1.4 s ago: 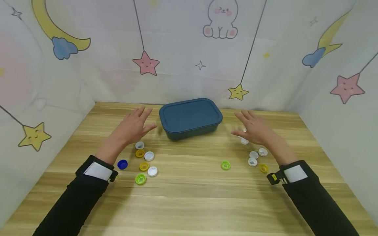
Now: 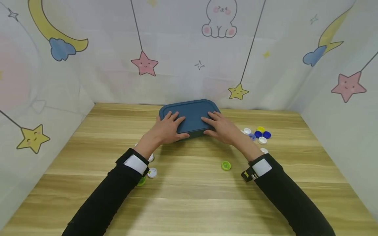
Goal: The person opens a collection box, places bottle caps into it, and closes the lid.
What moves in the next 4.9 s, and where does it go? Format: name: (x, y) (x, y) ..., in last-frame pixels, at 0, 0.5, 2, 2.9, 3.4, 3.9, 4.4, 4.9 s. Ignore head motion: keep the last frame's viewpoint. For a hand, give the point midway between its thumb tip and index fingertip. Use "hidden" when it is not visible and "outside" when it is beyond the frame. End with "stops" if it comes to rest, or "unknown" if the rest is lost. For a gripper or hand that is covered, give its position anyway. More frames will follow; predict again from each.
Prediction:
dark blue box lid: (190, 116) (194, 123) (197, 133) (197, 131) (200, 125) (195, 119) (197, 111) (180, 93)
dark blue plastic box: (193, 134) (195, 141) (198, 153) (198, 152) (197, 137) stops
left hand: (183, 126) (184, 133) (185, 144) (186, 142) (177, 127) (168, 120) (165, 111) (148, 99)
right hand: (200, 125) (204, 135) (211, 150) (211, 146) (216, 134) (217, 123) (226, 119) (224, 128)

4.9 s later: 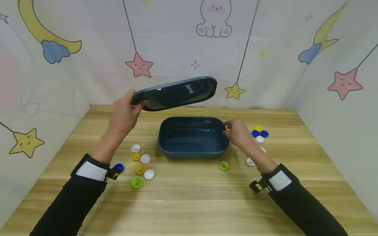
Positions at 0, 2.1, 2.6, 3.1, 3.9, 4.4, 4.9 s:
dark blue box lid: (175, 94) (93, 133) hidden hidden (97, 137) stops
left hand: (143, 101) (68, 153) unknown

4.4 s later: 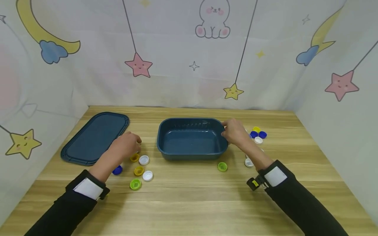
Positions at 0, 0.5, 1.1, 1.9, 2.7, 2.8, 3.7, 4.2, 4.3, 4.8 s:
left hand: (139, 145) (138, 148) (143, 134) (177, 127) (176, 134) (176, 134) (176, 126) (163, 122) (160, 124) (149, 141)

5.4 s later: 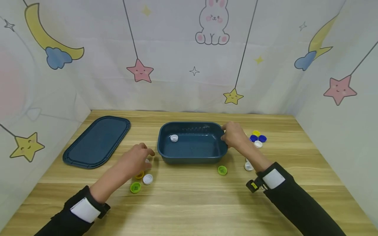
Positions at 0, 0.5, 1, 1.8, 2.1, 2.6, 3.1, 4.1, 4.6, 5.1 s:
white bottle cap: (147, 162) hidden hidden (166, 133) (175, 134) hidden hidden hidden hidden (172, 142)
left hand: (150, 160) (149, 162) (149, 161) (165, 134) (174, 135) (176, 142) (175, 143) (175, 138) (178, 136) (159, 134)

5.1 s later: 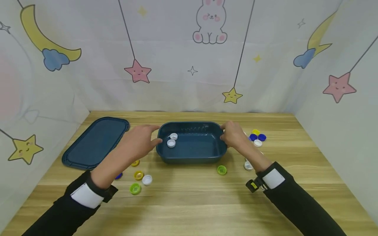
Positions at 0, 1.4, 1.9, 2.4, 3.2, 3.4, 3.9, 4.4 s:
yellow bottle cap: (135, 163) (137, 160) (137, 158) (144, 145) hidden hidden hidden hidden
left hand: (158, 135) (139, 160) (137, 159) (147, 148) (176, 147) (176, 148) (173, 143) (174, 144)

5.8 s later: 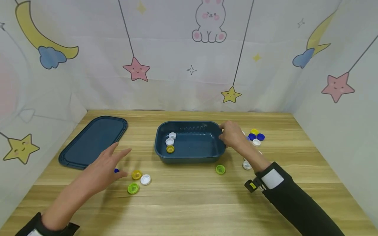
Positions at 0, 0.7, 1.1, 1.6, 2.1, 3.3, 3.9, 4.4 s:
blue bottle cap: (116, 171) (120, 171) (125, 165) (145, 143) (171, 143) hidden (168, 155) (168, 155)
left hand: (128, 162) (123, 171) (127, 167) (149, 145) (173, 145) (171, 154) (173, 147) (158, 145)

